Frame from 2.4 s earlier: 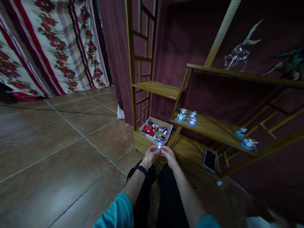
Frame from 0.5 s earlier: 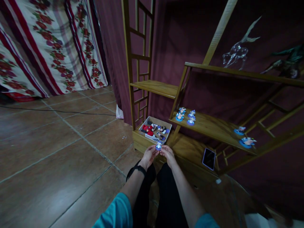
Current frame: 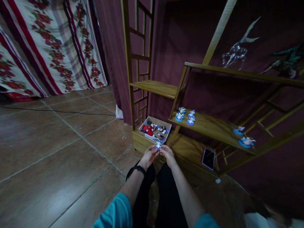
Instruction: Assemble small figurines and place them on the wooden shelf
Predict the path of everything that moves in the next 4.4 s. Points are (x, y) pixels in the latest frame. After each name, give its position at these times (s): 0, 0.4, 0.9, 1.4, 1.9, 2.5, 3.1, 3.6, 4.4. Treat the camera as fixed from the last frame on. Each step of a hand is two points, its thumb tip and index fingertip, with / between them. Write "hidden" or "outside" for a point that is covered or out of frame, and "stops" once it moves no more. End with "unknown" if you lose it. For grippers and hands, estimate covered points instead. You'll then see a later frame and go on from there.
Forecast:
purple and white figurine: (158, 146) (158, 146) (159, 146) (156, 145) (152, 145) (152, 145) (154, 146) stops
left hand: (158, 149)/(156, 146) (158, 149)/(156, 146) (158, 149)/(157, 145) (153, 146)/(156, 146) stops

